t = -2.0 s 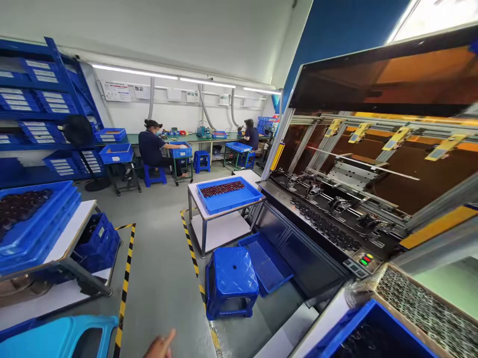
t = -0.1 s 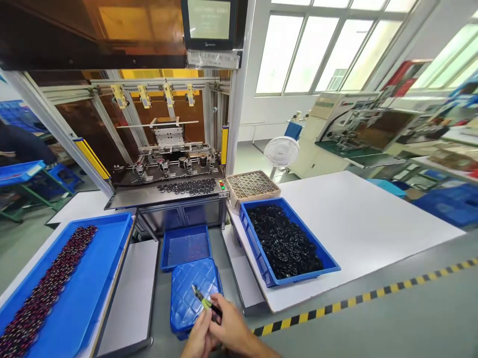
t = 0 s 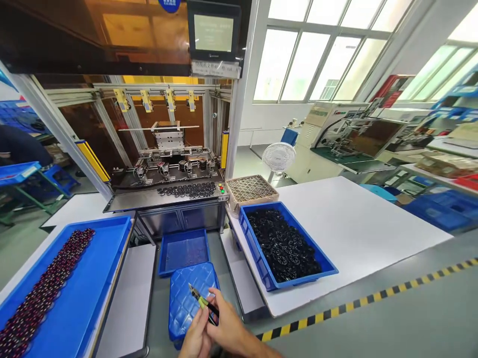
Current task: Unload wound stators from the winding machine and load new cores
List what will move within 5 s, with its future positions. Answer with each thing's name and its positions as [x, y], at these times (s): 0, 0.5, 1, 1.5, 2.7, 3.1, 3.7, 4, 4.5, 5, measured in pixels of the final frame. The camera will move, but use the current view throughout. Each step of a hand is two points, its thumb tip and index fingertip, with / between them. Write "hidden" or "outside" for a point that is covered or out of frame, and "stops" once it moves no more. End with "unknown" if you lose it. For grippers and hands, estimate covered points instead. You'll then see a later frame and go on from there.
green and black wire cutters: [204, 303] [204, 249] [204, 220] [190, 192] hidden hidden [136, 174] [136, 176] [124, 166] [134, 169]
right hand: [205, 325]/[205, 293] [289, 240]/[299, 241] unknown

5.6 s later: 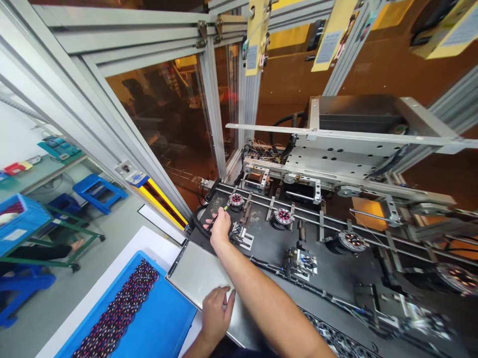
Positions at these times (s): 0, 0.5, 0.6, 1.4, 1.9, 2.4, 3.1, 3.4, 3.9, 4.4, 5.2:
green and black wire cutters: [221, 212] [250, 247] [262, 242] [262, 235] [342, 288] [342, 268] outside [472, 340] [465, 323] outside [244, 300]
left hand: [230, 293]/[231, 289] [231, 293]/[230, 288] [231, 293]/[231, 288] [231, 293]/[229, 288] [232, 294]/[229, 288] [231, 294]/[227, 287] [231, 294]/[228, 286] [230, 295]/[225, 286] [228, 293]/[222, 284] [231, 293]/[226, 286] [213, 302]/[213, 314]
right hand: [221, 206]/[218, 208] [256, 251]/[246, 246] [270, 240]/[263, 242] [275, 229]/[268, 231] [388, 316]/[343, 287] [385, 278]/[352, 269] outside/[425, 335] outside outside outside [287, 318]/[272, 313]

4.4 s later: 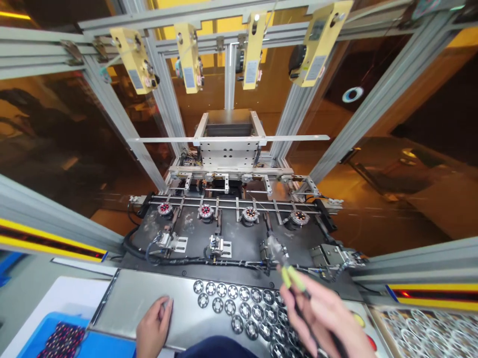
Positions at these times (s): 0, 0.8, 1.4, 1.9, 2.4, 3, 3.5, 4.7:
green and black wire cutters: [293, 282] [188, 300] stops
red wound stator: [165, 208] [165, 208] [166, 207] [170, 208] [161, 243] [144, 309] [141, 299] [141, 299]
red wound stator: [205, 211] [205, 211] [207, 210] [210, 211] [202, 212] [158, 299] [157, 289] [157, 289]
left hand: [170, 301]/[168, 297] [144, 320]/[147, 334] [162, 215]/[165, 207] [162, 215]/[168, 209] unknown
right hand: [299, 290]/[278, 273] [196, 295]/[187, 298] [207, 215]/[206, 210] [208, 215]/[208, 211] [188, 222]/[191, 222] [144, 315]/[143, 309] [317, 214]/[306, 207] unknown

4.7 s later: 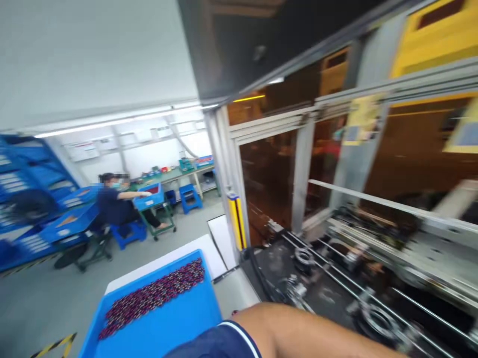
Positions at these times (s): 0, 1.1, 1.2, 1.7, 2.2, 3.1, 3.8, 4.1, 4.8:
red wound stator: hidden [222, 321] [223, 324] [233, 316] stops
red wound stator: hidden outside [244, 357] [241, 343] stops
bare stator core: outside outside outside outside outside outside [283, 296] [300, 253] [297, 254]

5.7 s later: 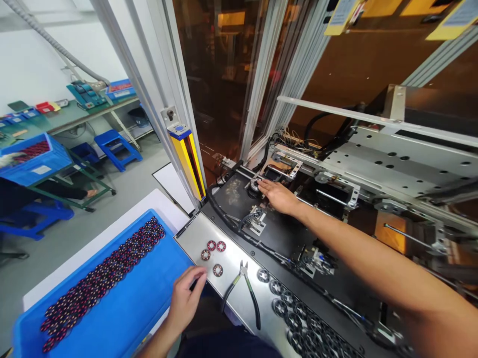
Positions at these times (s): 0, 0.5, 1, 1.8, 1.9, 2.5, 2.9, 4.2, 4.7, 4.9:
bare stator core: [264, 275] [260, 273] [289, 329] [298, 357] outside [303, 211] stops
bare stator core: [279, 307] [279, 307] [279, 307] [279, 307] [279, 307] [279, 307] [280, 308] [281, 312] [320, 353] outside
left hand: [206, 273]/[208, 270] [259, 288]/[262, 276] [288, 346]/[286, 323] outside/[312, 351] outside/[316, 348] [270, 321]/[283, 309] [275, 323]/[285, 310] [287, 332]/[287, 307] outside/[327, 347] outside
right hand: [266, 193]/[258, 185] [300, 274]/[293, 255] [301, 349]/[298, 332] outside outside [310, 212]/[307, 215] [311, 212]/[308, 215] [326, 258]/[318, 232] outside outside

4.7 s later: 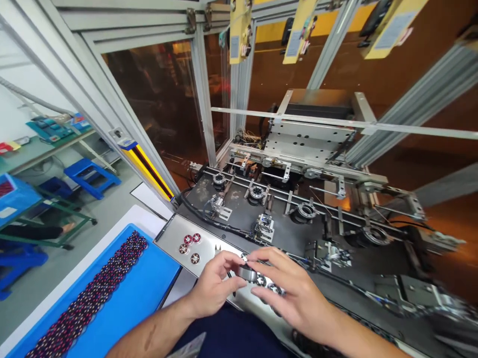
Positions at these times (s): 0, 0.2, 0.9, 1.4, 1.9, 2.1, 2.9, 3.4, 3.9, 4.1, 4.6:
bare stator core: [247, 273] [256, 277] [307, 208] stops
bare stator core: [264, 295] [264, 295] [264, 295] [258, 296] [249, 281] [247, 274] [265, 276] [272, 294] [388, 232] [377, 232] [381, 233]
left hand: [244, 281]/[244, 263] [253, 287]/[256, 270] [253, 308]/[267, 297] [259, 301]/[261, 297] [249, 285]/[248, 274] [245, 273]/[247, 266] [257, 280]/[260, 265] [267, 298]/[284, 287] [248, 272]/[252, 252] [247, 275]/[249, 256] [248, 273]/[249, 256]
right hand: [256, 282]/[245, 266] [267, 276]/[265, 290] [314, 205]/[312, 210] [310, 208]/[310, 214] [308, 210]/[310, 216] [308, 210]/[311, 217] [278, 288]/[274, 274] [288, 302]/[273, 297] [390, 226]/[381, 229] [395, 235]/[386, 232] [396, 237]/[390, 238]

